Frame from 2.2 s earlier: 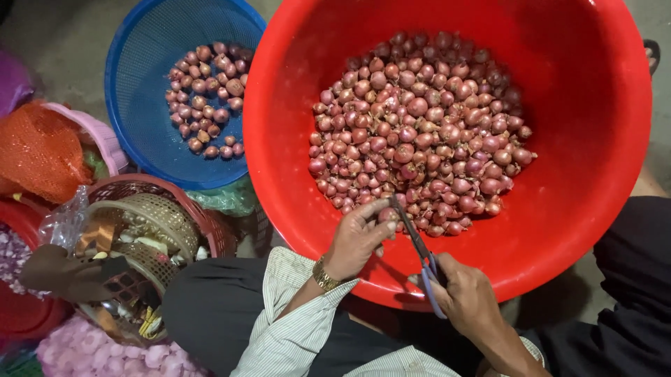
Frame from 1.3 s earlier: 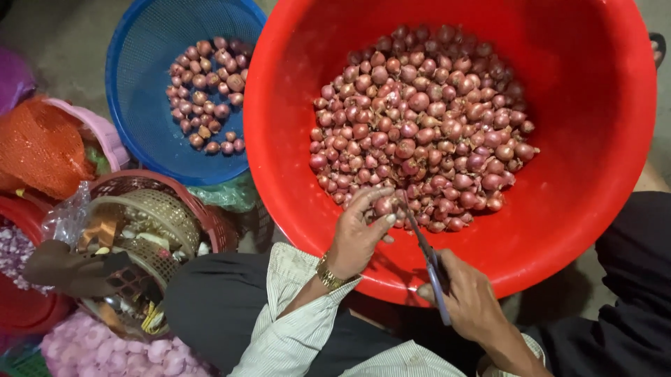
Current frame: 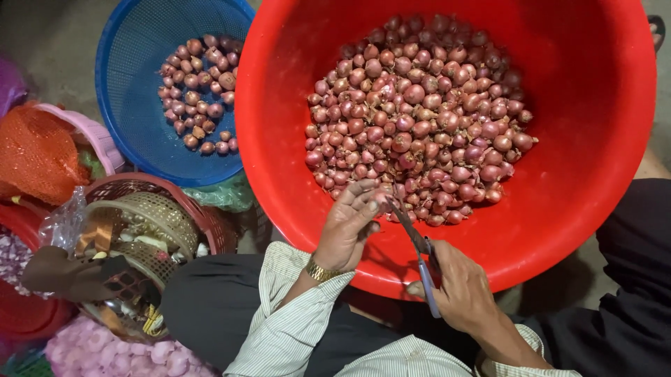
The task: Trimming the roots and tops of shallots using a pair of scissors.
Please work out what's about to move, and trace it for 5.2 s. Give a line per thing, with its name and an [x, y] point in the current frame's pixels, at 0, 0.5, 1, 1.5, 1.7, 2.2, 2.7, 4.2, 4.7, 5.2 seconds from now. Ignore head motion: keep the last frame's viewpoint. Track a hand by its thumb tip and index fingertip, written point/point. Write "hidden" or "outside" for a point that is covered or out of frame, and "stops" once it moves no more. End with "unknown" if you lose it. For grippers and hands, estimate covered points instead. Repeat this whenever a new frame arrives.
scissors with purple handles: [420, 246] [421, 250] [501, 215] [508, 221] [501, 220] [428, 247] [419, 243] [420, 248] stops
red shallot: [382, 200] [394, 213] hidden hidden hidden hidden hidden hidden hidden hidden
red shallot: hidden hidden hidden hidden hidden [382, 207] [387, 204] [394, 211] [396, 220] [392, 222]
left hand: [373, 207]/[371, 184] [386, 217]/[387, 202] [231, 141]/[248, 123] [410, 215]/[409, 200] [423, 200]/[417, 199] [386, 213]/[389, 179] [391, 219]/[386, 189] [395, 226]/[390, 202] [394, 220]/[388, 213] [389, 218]/[392, 209]
right hand: [404, 287]/[425, 256] [409, 275]/[421, 275] [488, 230]/[472, 241] [490, 236]/[482, 245] [476, 239]/[472, 244] [426, 273]/[424, 271] [401, 288]/[427, 249] [418, 267]/[421, 276] [416, 281]/[428, 273] [418, 273]/[418, 284]

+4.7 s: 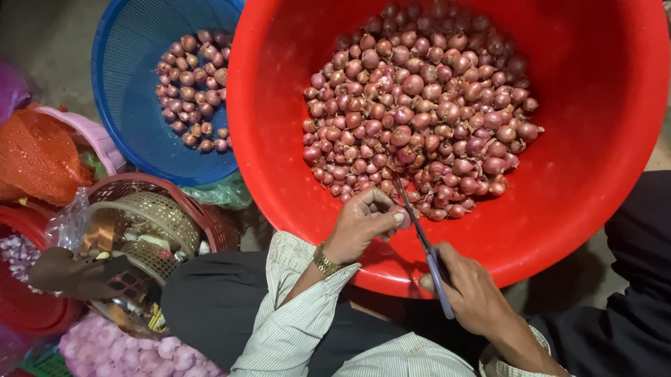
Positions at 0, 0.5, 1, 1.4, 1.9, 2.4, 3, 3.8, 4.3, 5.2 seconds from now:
scissors with purple handles: [428, 248] [425, 251] [427, 245] [422, 236] [423, 234] [424, 237] [435, 237] [481, 215] [510, 215] [482, 204]
red shallot: [401, 218] [396, 220] [385, 197] [391, 190] [393, 200] [393, 204] [386, 199] hidden hidden hidden
left hand: [398, 218]/[392, 211] [393, 215]/[396, 206] [368, 194]/[374, 171] [386, 209]/[384, 175] [397, 218]/[389, 193] [397, 220]/[392, 197] [389, 211]/[385, 183] [296, 153]/[313, 139] [425, 213]/[424, 197] [447, 229]/[450, 220]
right hand: [421, 279]/[434, 271] [424, 272]/[423, 282] [414, 281]/[427, 260] [406, 278]/[433, 241] [414, 272]/[438, 241] [420, 268]/[441, 259] [424, 263]/[437, 264] [468, 240]/[467, 247] [493, 233]/[485, 251] [456, 236]/[459, 222]

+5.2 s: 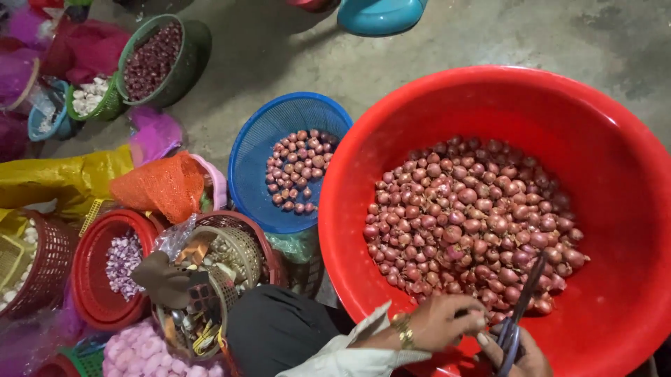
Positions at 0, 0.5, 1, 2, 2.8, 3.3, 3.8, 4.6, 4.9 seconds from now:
scissors with purple handles: [515, 319] [537, 322] [541, 328] [477, 341] [471, 343] [466, 337] [484, 338] [483, 332] [476, 338]
red shallot: hidden [484, 328] [483, 331] [451, 289] [437, 283] [435, 291] hidden hidden hidden
red shallot: hidden hidden hidden [431, 295] [422, 289] hidden hidden [369, 234] [428, 266]
left hand: [478, 321]/[482, 316] [479, 332]/[492, 319] [481, 338]/[489, 318] [452, 303]/[452, 278] [447, 298]/[448, 270] [441, 302]/[447, 294] [442, 292]/[450, 286] [353, 210]/[373, 210] [429, 267]/[436, 247]
right hand: [485, 343]/[490, 332] [495, 345]/[501, 327] [496, 343]/[508, 332] [461, 368]/[472, 347] [455, 374]/[472, 359] [459, 369]/[481, 348] [474, 364]/[481, 364] [476, 360]/[480, 361] [466, 362]/[470, 359]

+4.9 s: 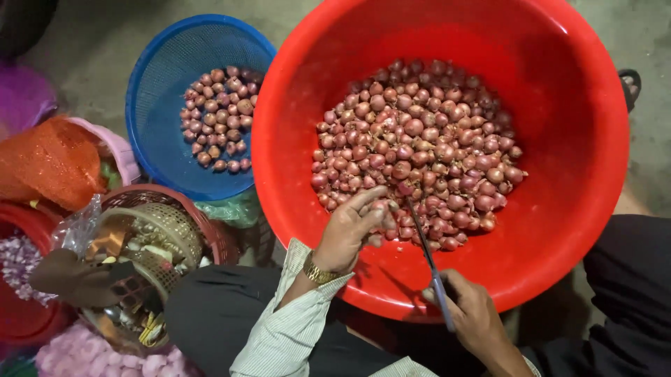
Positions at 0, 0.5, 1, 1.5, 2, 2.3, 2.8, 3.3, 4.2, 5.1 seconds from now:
scissors with purple handles: [434, 271] [425, 279] [425, 286] [439, 269] [427, 279] [426, 277] [423, 270] [443, 269] [487, 252] [425, 278]
red shallot: [379, 213] [390, 238] [395, 246] [383, 230] [390, 228] [387, 239] [386, 242] hidden hidden hidden
left hand: [380, 214]/[384, 191] [390, 249]/[390, 228] [396, 253]/[398, 235] [386, 242]/[389, 217] [384, 237]/[388, 214] [392, 244]/[394, 229] [391, 242]/[400, 237] [356, 205]/[366, 195] [390, 249]/[395, 238] [389, 247]/[385, 212]
right hand: [427, 296]/[430, 291] [410, 324]/[425, 288] [416, 313]/[430, 311] [425, 303]/[433, 300] [414, 317]/[430, 292] [413, 308]/[430, 286] [418, 304]/[432, 280] [434, 292]/[440, 292] [471, 273]/[469, 285] [423, 306]/[423, 299]

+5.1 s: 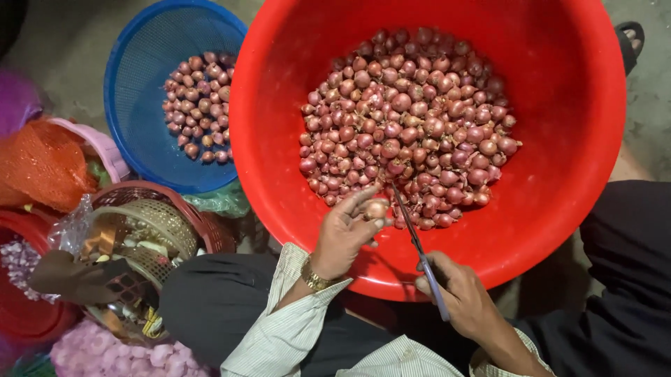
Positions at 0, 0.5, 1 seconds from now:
pale brownish shallot: [374, 210] [370, 214] [382, 224]
left hand: [380, 225]/[375, 189] [375, 225]/[374, 192] [392, 232]/[393, 225]
right hand: [419, 283]/[420, 275] [401, 297]/[416, 261] [411, 286]/[422, 276]

